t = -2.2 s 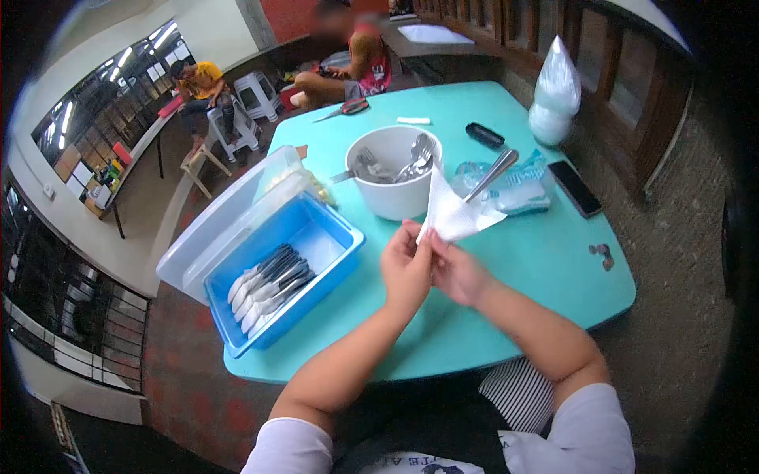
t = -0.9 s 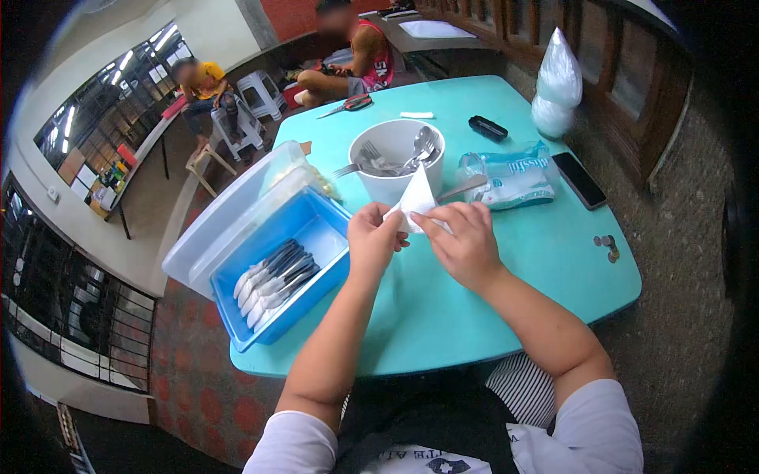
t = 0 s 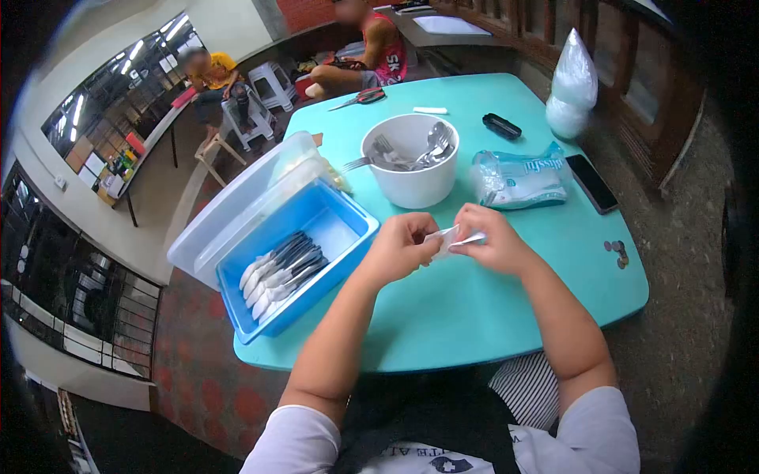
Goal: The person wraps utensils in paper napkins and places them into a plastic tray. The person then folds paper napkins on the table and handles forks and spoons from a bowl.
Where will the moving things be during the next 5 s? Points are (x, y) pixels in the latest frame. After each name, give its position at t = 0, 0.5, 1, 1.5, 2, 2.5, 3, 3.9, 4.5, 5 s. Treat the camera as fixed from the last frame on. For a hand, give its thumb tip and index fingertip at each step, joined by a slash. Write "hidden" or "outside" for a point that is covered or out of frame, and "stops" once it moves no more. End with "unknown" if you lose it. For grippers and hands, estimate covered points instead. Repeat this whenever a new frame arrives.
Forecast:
napkin-wrapped utensil set: (451, 239) (454, 236) (463, 247) (443, 253) (442, 261) (458, 249) (460, 244) (466, 239) (456, 241) (464, 242)
left hand: (441, 240)/(436, 245) (429, 236)/(428, 231) (425, 237)/(430, 227) (429, 269)/(432, 246) (429, 281)/(430, 270) (440, 266)/(441, 259) (436, 248)/(436, 240) (444, 252)/(445, 245) (436, 242)/(446, 234) (439, 250)/(440, 243)
right hand: (456, 255)/(463, 243) (454, 231)/(444, 220) (454, 242)/(447, 256) (452, 257)/(455, 256) (446, 264)/(447, 266) (460, 258)/(465, 262) (448, 248)/(448, 251) (459, 245)/(458, 245) stops

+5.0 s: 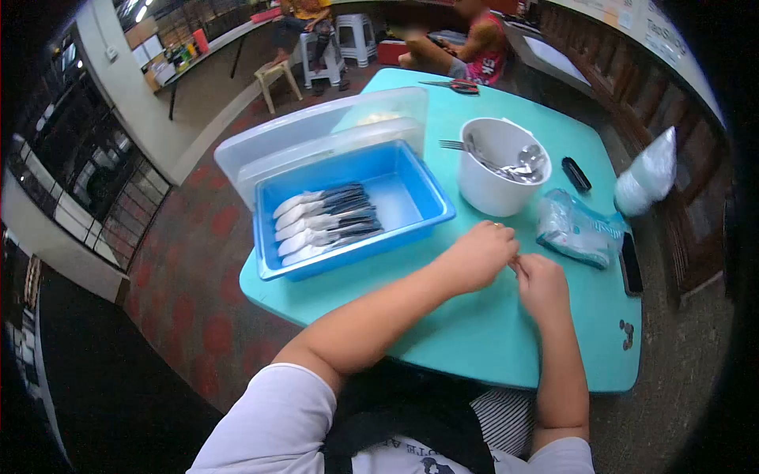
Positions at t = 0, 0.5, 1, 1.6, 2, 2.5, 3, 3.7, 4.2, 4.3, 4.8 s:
napkin-wrapped utensil set: (514, 264) (523, 261) (451, 246) (348, 226) (324, 250) (311, 251) (315, 247) (322, 243) stops
left hand: (501, 263)/(504, 257) (503, 257)/(505, 251) (513, 250)/(523, 240) (508, 244)/(520, 203) (500, 241)/(521, 197) (502, 245)/(524, 205) (503, 253)/(509, 243) (494, 257)/(496, 251) stops
right hand: (516, 263)/(517, 264) (521, 261)/(524, 257) (532, 253)/(528, 267) (353, 219)/(339, 212) (321, 245)/(320, 239) (325, 250)/(321, 243) (333, 236)/(334, 229) (578, 250)/(575, 245) (574, 248)/(572, 237) (576, 248)/(573, 238) (603, 190)/(605, 186)

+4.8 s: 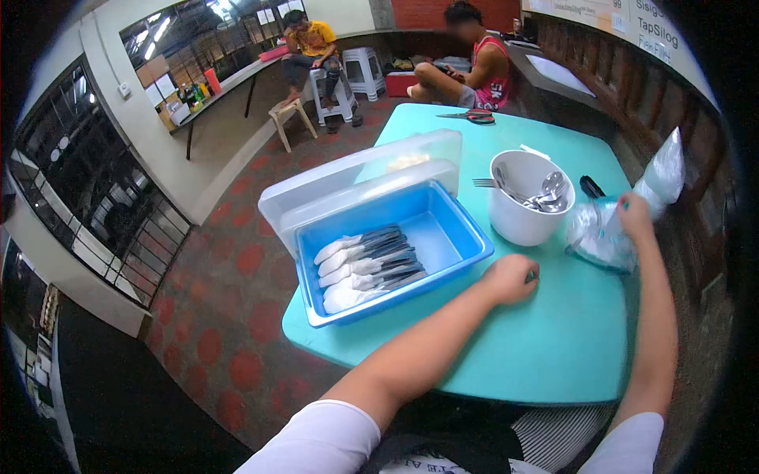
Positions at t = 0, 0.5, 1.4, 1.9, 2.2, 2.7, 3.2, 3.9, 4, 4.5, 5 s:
teal plastic napkin pack: (601, 235) (613, 209) stops
white paper napkin: (617, 222) (665, 128) (561, 310) (557, 300) (548, 306) stops
left hand: (531, 285)/(531, 278) (532, 270)/(534, 261) (553, 280)/(554, 236) (530, 264)/(520, 242) (515, 284)/(514, 263) (507, 286)/(521, 275) (505, 288)/(521, 285) (504, 290)/(517, 289) (503, 291)/(516, 289) (503, 291)/(515, 289) (508, 291)/(531, 282)
right hand: (622, 204)/(622, 200) (703, 171)/(703, 160) (602, 251)/(572, 252) (580, 290)/(576, 269) (576, 295)/(574, 273) (576, 282)/(576, 276) (583, 282)/(576, 277) (587, 285)/(581, 287) stops

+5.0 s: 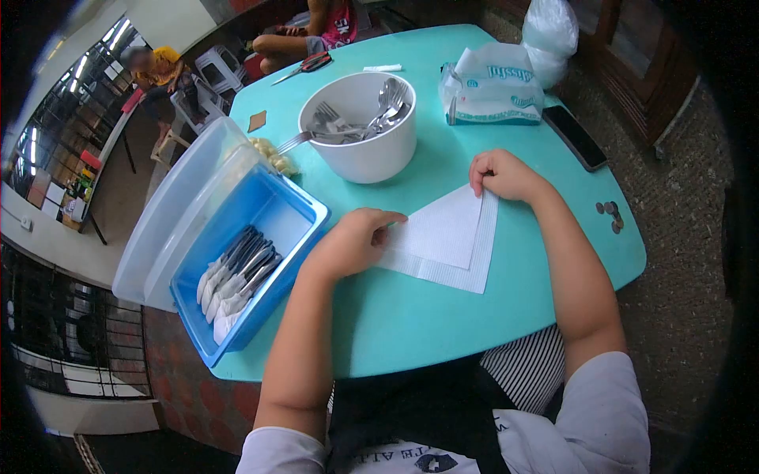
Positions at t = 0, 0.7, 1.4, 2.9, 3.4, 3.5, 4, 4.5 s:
white paper napkin: (446, 239) (448, 236) (444, 233) (435, 248) (434, 253) (435, 254) (437, 288) (435, 283)
left hand: (377, 244)/(402, 221) (384, 257)/(401, 227) (376, 262)/(379, 240) (408, 247)/(407, 216) (407, 250)/(400, 226) (408, 252)/(403, 229) (368, 247)/(384, 224) (390, 264)/(400, 249)
right hand: (488, 186)/(483, 194) (451, 224)/(452, 191) (473, 203)/(476, 169) (459, 211)/(448, 204) (448, 223)/(434, 208) (447, 226)/(434, 204) (451, 254)/(443, 243) (448, 244)/(436, 224)

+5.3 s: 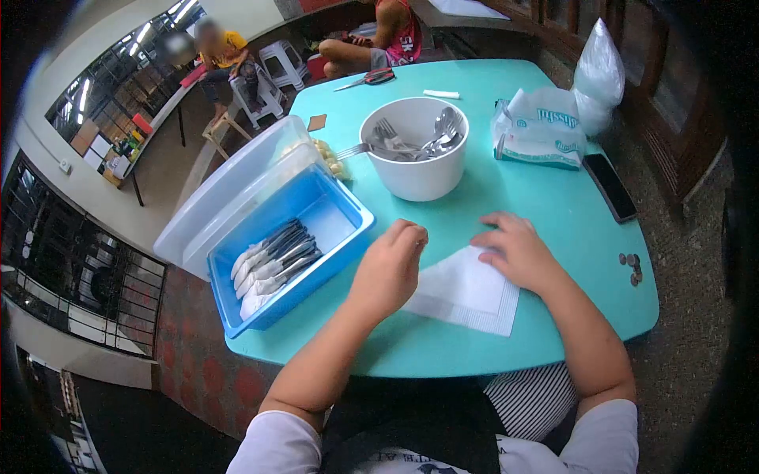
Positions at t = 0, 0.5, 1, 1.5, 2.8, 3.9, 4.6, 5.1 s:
white paper napkin: (467, 292) (476, 252) (474, 266) (484, 257) (475, 285) (469, 284) stops
metal spoon: hidden hidden hidden hidden (441, 130) hidden (410, 119) (416, 118)
left hand: (415, 250)/(422, 247) (506, 372)/(509, 361) (477, 249)/(486, 237) (467, 244)/(478, 220) (491, 252)/(505, 253) (492, 250)/(508, 248) stops
right hand: (488, 261)/(480, 245) (497, 243)/(497, 223) (495, 247)/(488, 231) (510, 227)/(507, 208) (494, 246)/(481, 215) (407, 146)/(408, 139) (415, 128)/(423, 123) (426, 127)/(432, 123)

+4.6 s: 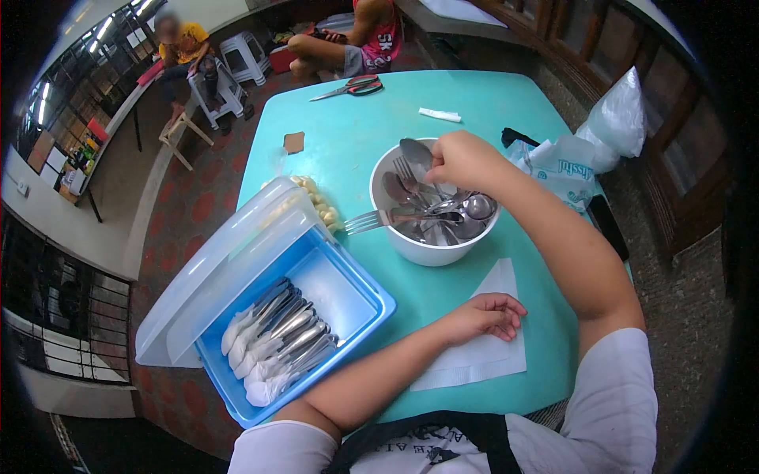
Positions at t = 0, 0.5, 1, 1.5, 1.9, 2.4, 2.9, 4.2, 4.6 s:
metal fork: (414, 186) (414, 186) (417, 164) (419, 139) (413, 126) (407, 162) hidden (500, 138) (477, 140)
metal fork: (395, 217) (395, 217) (395, 217) (395, 217) (395, 217) (389, 183) (411, 193) stops
right hand: (433, 181)/(442, 173) (444, 178)/(451, 173) (435, 194)/(435, 187) (418, 149)/(426, 145) (421, 161)/(432, 150) (421, 191)/(427, 179) (469, 214)/(473, 196) (563, 124)/(530, 106) (469, 157)/(461, 141)

